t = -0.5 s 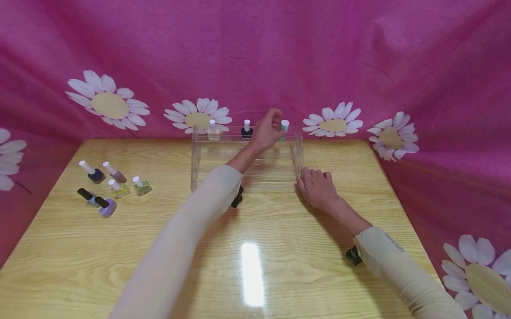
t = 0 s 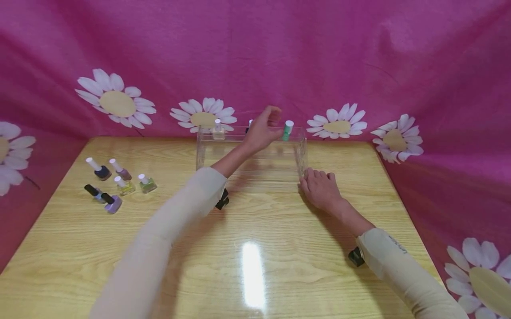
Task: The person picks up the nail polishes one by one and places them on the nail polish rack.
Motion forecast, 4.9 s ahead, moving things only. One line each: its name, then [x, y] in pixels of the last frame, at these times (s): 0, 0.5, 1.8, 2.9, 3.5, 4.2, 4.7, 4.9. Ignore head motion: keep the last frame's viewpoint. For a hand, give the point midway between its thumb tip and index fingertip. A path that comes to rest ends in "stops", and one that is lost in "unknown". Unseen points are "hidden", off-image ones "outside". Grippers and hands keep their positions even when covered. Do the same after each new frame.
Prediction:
left hand: [284, 124] [265, 130] [191, 166] [120, 187] [113, 193] [122, 195] stops

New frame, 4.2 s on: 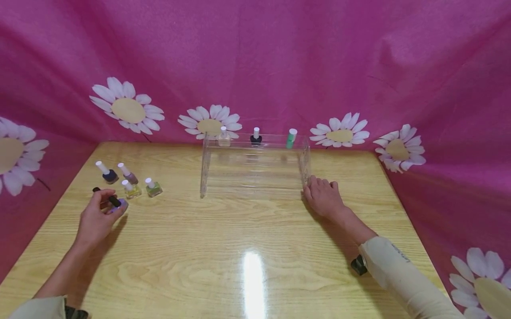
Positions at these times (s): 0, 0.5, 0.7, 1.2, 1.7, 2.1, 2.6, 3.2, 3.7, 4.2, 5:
purple nail polish with black cap: [117, 204] [117, 205] [117, 205] [118, 206] [126, 194] [149, 178] [184, 160] [211, 149] [219, 147] [223, 152] [223, 153]
left hand: [128, 198] [128, 199] [128, 199] [130, 205] [138, 193] [160, 179] [192, 160] [217, 148] [223, 146] [226, 151] [229, 152]

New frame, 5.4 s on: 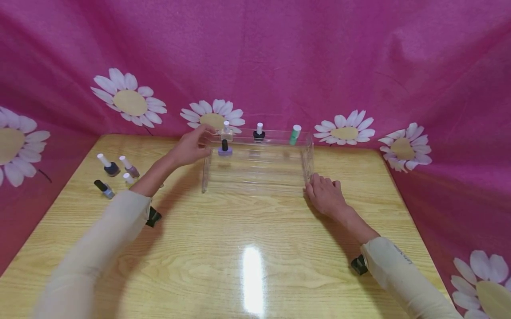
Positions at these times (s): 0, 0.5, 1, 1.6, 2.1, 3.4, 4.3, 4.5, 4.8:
olive green nail polish with white cap: [153, 180] [153, 180] [153, 180] [153, 180] [154, 185] [181, 163] [227, 153] [236, 152] [249, 149]
left hand: [217, 143] [178, 153] [164, 169] [167, 175] [169, 177] [190, 160] [232, 152] [242, 151] [253, 150]

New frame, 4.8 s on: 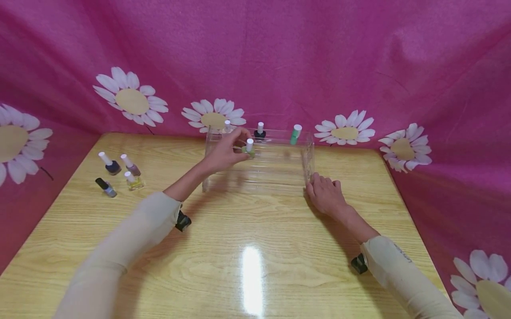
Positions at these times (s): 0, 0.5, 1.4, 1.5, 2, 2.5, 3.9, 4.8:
olive green nail polish with white cap: [250, 148] [259, 145] stops
left hand: [254, 149] [262, 146] [263, 148] [262, 148] [263, 148] [258, 142] [150, 165] [129, 181]

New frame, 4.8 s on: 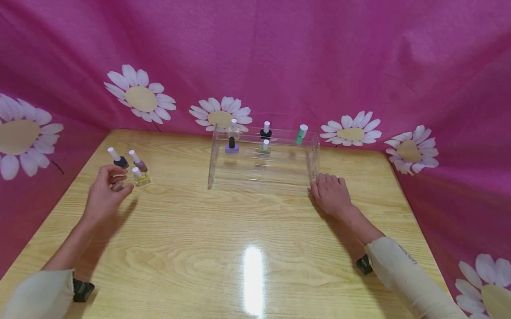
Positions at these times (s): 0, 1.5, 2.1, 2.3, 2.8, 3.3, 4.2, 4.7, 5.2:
yellow nail polish with white cap: [141, 177] [145, 176] [155, 168] [164, 164] [193, 156] [226, 152] [285, 148] [297, 147] [301, 147]
left hand: [136, 176] [151, 176] [162, 168] [172, 163] [199, 155] [231, 151] [287, 148] [300, 148] [303, 148]

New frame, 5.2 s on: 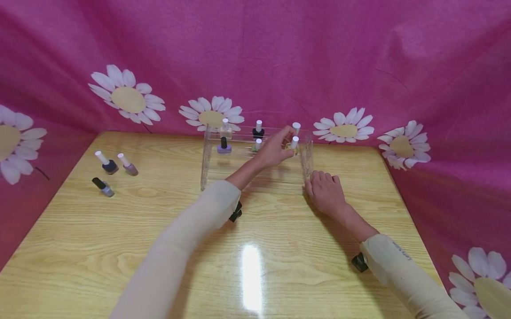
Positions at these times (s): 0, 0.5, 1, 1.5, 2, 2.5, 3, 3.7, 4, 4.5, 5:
left hand: [296, 146] [296, 146] [297, 147] [296, 150] [296, 149] [291, 146] [281, 147] [221, 147] [189, 154] [133, 168] [106, 177]

